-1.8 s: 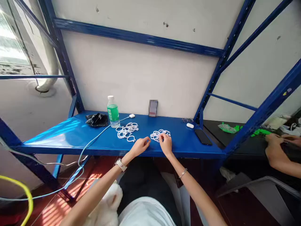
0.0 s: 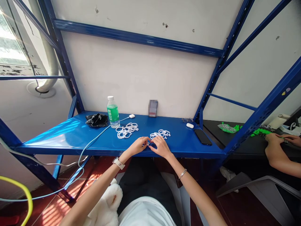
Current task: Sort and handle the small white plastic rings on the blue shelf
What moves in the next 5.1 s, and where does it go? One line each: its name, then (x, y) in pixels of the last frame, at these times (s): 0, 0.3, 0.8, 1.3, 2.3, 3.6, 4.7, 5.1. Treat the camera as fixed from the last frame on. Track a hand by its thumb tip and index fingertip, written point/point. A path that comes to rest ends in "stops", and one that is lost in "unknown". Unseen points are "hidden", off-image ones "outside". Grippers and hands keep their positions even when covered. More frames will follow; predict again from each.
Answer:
small white plastic ring: (148, 143) (149, 143) (148, 142) (148, 142) (148, 141) (148, 141) (151, 127) (151, 127)
left hand: (147, 144)/(151, 142) (149, 144)/(152, 141) (149, 144)/(151, 139) (149, 145)/(151, 137) (150, 144)/(151, 137) (151, 143)/(151, 137) (154, 129)/(153, 124) (153, 130)/(151, 125)
right hand: (150, 145)/(150, 144) (150, 145)/(150, 144) (152, 143)/(152, 144) (154, 141)/(152, 142) (153, 140)/(151, 140) (153, 140)/(151, 140) (155, 126)/(154, 127) (155, 127)/(154, 128)

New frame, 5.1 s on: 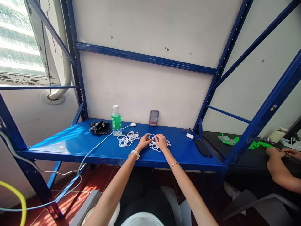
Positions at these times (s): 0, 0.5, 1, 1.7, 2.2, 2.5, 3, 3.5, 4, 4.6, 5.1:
small white plastic ring: (151, 136) (152, 137) (151, 138) (158, 135) hidden hidden hidden hidden hidden hidden hidden
left hand: (154, 139)/(152, 135) (154, 140)/(152, 136) (155, 141)/(152, 137) (152, 138)/(150, 134) (143, 137)/(143, 132) (144, 138)/(140, 133) (143, 139)/(146, 136) (145, 138)/(148, 138) (150, 139)/(153, 138) (149, 148)/(151, 144) (150, 151)/(151, 148)
right hand: (155, 136)/(154, 137) (155, 137)/(154, 139) (156, 138)/(155, 141) (162, 135)/(160, 137) (147, 149)/(147, 141) (148, 144)/(147, 140) (154, 141)/(153, 139) (154, 140)/(154, 139) (153, 141)/(150, 136) (151, 144)/(148, 142) (153, 143)/(152, 143)

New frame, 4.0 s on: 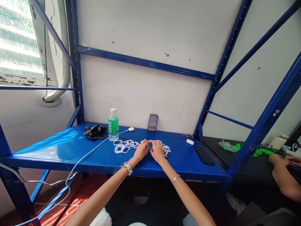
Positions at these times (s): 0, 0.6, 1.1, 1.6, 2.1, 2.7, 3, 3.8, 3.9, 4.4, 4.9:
left hand: (148, 145)/(151, 144) (147, 155)/(150, 150) (149, 157)/(149, 155) (148, 154)/(147, 152) (148, 156)/(147, 148) stops
right hand: (151, 147)/(149, 141) (149, 150)/(146, 148) (152, 149)/(150, 149) (150, 150)/(149, 150) (149, 151)/(148, 151) (149, 152)/(148, 151) (150, 151)/(149, 151) (150, 151)/(150, 152) stops

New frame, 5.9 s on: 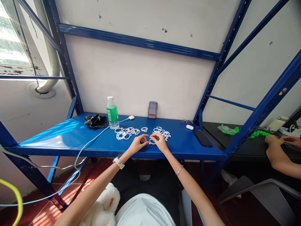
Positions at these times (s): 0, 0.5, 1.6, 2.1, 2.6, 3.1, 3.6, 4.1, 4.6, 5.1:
small white plastic ring: (152, 141) (151, 140) (152, 139) (159, 138) hidden hidden hidden hidden hidden hidden
left hand: (150, 141)/(149, 137) (150, 144)/(149, 143) (147, 139)/(147, 139) (145, 138)/(148, 134) (142, 130)/(144, 133) (150, 138)/(148, 140) (151, 140)/(150, 140) (149, 138)/(150, 137) stops
right hand: (151, 137)/(150, 137) (152, 143)/(146, 139) (149, 139)/(149, 135) (161, 134)/(161, 132) (160, 134)/(159, 132) (152, 139)/(150, 133) (148, 143)/(147, 135) (151, 141)/(149, 133) (151, 141)/(149, 132) (150, 141)/(152, 129)

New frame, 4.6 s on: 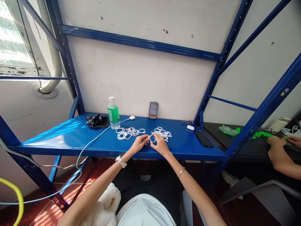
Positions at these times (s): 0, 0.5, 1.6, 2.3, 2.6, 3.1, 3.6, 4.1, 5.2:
right hand: (152, 141)/(150, 132) (151, 141)/(153, 129) (151, 140)/(152, 131) (151, 140)/(151, 131) (151, 141)/(152, 131) (151, 140)/(151, 133) (151, 141)/(151, 135) (151, 140)/(152, 134) (156, 136)/(158, 133)

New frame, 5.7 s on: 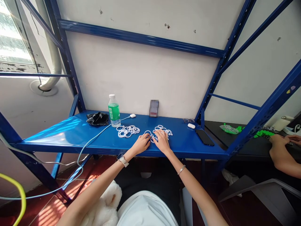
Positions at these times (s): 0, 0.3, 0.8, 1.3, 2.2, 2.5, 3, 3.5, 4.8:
left hand: (150, 141)/(153, 138) (149, 141)/(153, 139) (149, 140)/(154, 138) (150, 139)/(153, 134) (151, 139)/(151, 132) (152, 139)/(151, 133) (152, 140)/(151, 134) (152, 140)/(151, 135) (144, 137)/(144, 136)

